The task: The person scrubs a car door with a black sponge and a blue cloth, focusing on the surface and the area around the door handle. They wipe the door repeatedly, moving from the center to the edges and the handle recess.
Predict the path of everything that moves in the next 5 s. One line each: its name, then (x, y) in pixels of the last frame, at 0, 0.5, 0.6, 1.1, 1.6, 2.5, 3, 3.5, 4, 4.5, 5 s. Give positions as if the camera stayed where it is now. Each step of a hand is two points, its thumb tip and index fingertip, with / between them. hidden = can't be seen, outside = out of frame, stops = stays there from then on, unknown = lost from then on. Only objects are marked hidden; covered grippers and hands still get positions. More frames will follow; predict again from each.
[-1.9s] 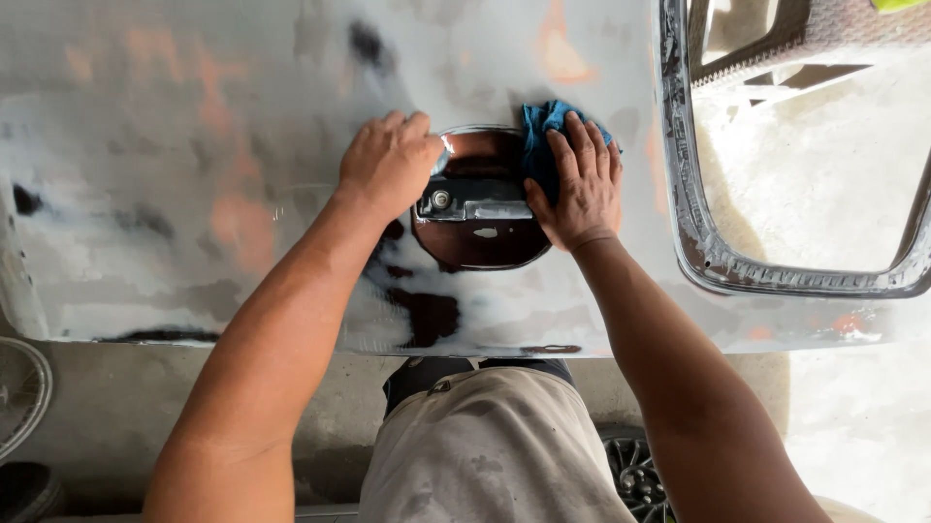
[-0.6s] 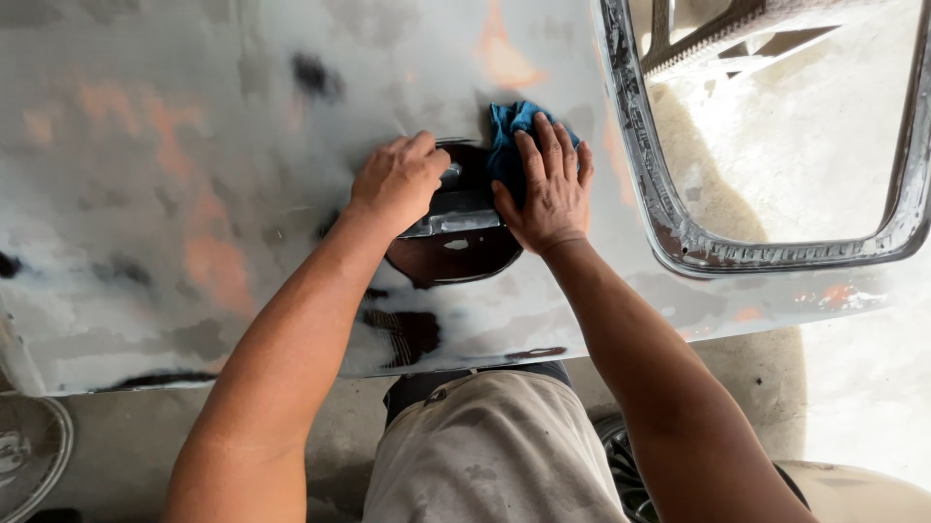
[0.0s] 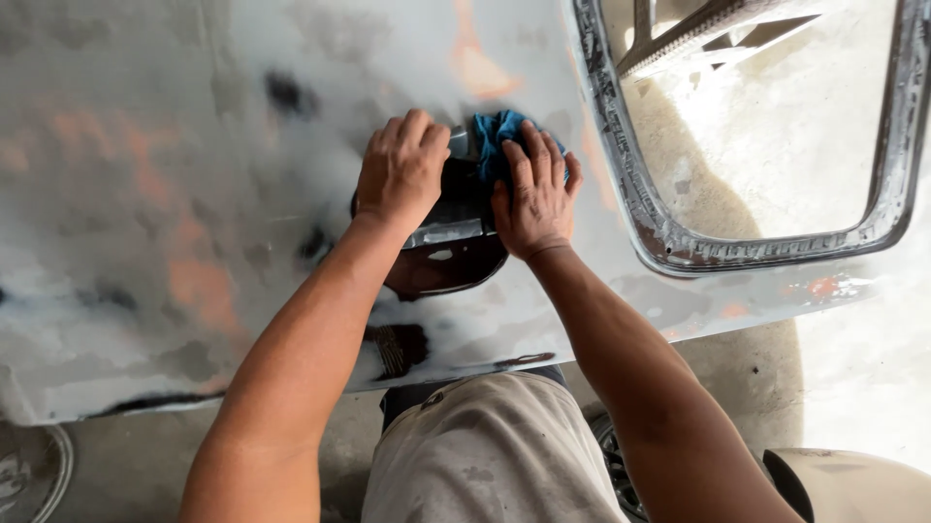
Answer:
blue cloth: (511, 147) (514, 142) (518, 137) (523, 136) (522, 137) (520, 140) (516, 139) (289, 262) (530, 292) (509, 307) (453, 347)
black sponge block: (454, 142) (461, 154) (455, 154) (428, 152) (401, 150) (356, 173) (332, 186) (243, 308) (359, 338) (370, 358) (386, 325)
left hand: (446, 163)/(446, 157) (449, 161)/(451, 161) (455, 161)/(455, 162) (452, 170)/(451, 165) (405, 172)/(397, 164) (418, 172)/(420, 169) (339, 199)/(321, 185) (254, 305)/(222, 298) (379, 380)/(353, 331) (358, 381)/(360, 352) (394, 362)/(393, 332)
right hand: (498, 185)/(507, 140) (505, 175)/(515, 139) (506, 174)/(516, 138) (510, 171)/(523, 135) (507, 170)/(521, 134) (505, 171)/(518, 134) (485, 170)/(507, 114) (315, 293)/(276, 259) (499, 312)/(526, 274) (508, 337)/(516, 297) (478, 371)/(461, 336)

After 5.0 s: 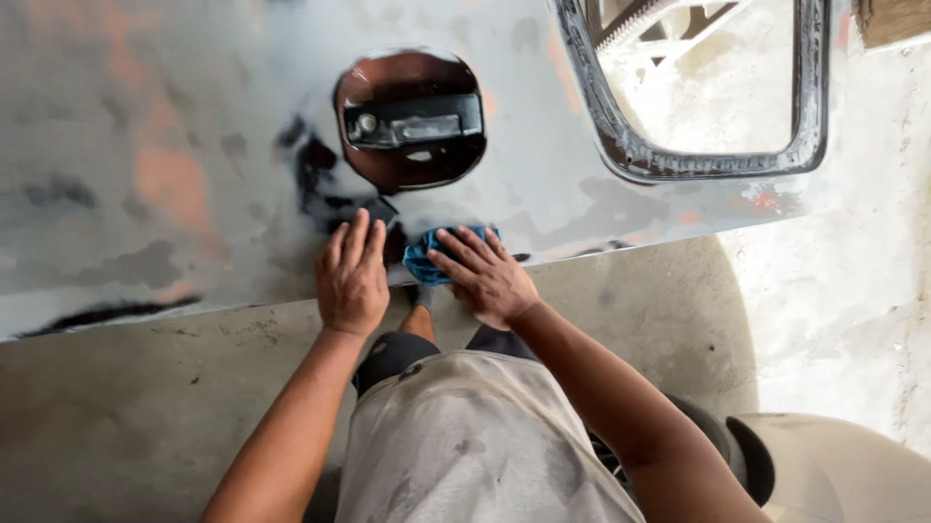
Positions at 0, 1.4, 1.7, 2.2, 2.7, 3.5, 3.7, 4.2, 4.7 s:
blue cloth: (441, 253) (640, 212) (643, 211) (634, 207) (513, 202) (409, 235) (479, 230) (620, 189) (631, 190)
black sponge block: (377, 218) (595, 223) (410, 187) (381, 236) (496, 248) (691, 226) (562, 218) (680, 193) (813, 171)
left hand: (383, 258)/(384, 224) (595, 265)/(571, 211) (472, 212)/(419, 188) (466, 261)/(423, 228) (464, 237)/(446, 204) (435, 264)/(409, 220) (506, 264)/(484, 219) (652, 228)/(634, 187) (661, 221)/(636, 179)
right hand: (465, 279)/(449, 240) (635, 239)/(644, 200) (635, 239)/(645, 201) (633, 231)/(641, 199) (518, 218)/(522, 192) (656, 232)/(663, 212) (574, 264)/(582, 217) (672, 238)/(695, 195) (770, 204)/(804, 178)

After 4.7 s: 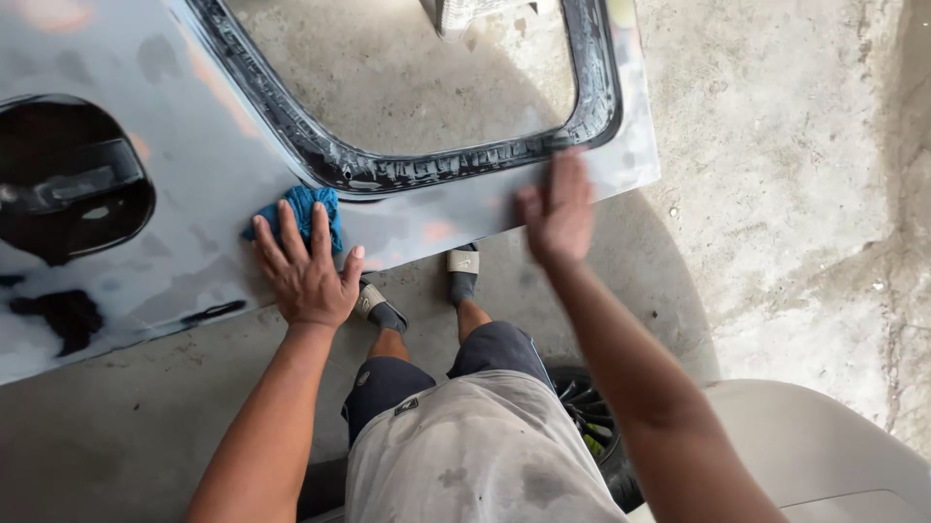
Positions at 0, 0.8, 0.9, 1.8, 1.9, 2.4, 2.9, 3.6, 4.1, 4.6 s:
blue cloth: (303, 219) (277, 265) (211, 276) outside outside outside outside (14, 335) outside outside
black sponge block: (561, 148) (337, 254) (329, 258) outside outside outside outside outside (91, 33) (107, 227)
left hand: (357, 246)/(314, 203) (329, 292)/(297, 248) (277, 289)/(232, 255) outside outside (33, 56)/outside outside (54, 359)/(24, 316) outside outside
right hand: (521, 195)/(558, 157) (356, 311)/(345, 253) (360, 310)/(343, 255) (28, 71)/outside outside (66, 66)/outside (70, 70)/outside (83, 70)/outside (112, 101)/(101, 28) (101, 270)/(110, 224)

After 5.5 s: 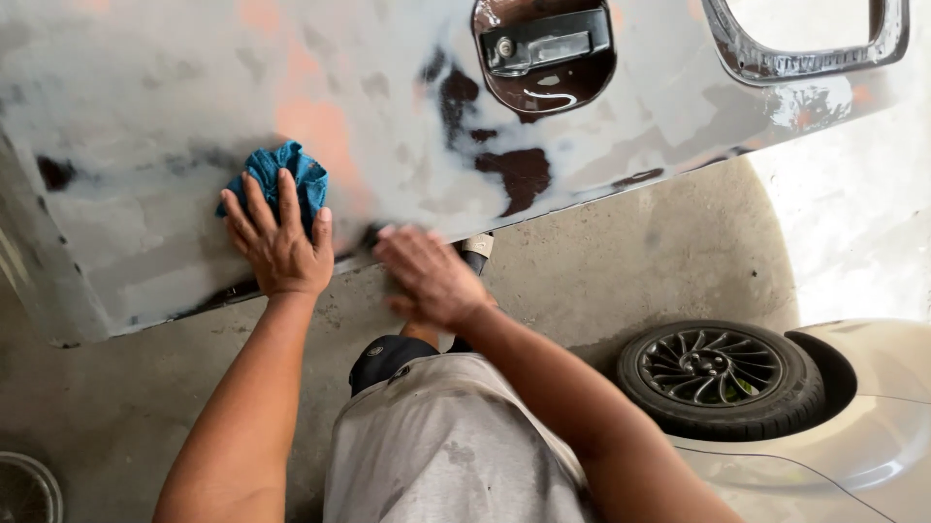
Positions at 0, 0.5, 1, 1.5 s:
blue cloth: (279, 185) (282, 183) (323, 167) (325, 179)
black sponge block: (380, 238) (551, 139) (462, 152) (462, 150)
left hand: (328, 209)/(285, 172) (323, 205)/(285, 169) (386, 221)/(339, 149) (390, 241)/(339, 161)
right hand: (396, 293)/(396, 231) (510, 191)/(549, 144) (460, 210)/(464, 154) (458, 210)/(465, 154)

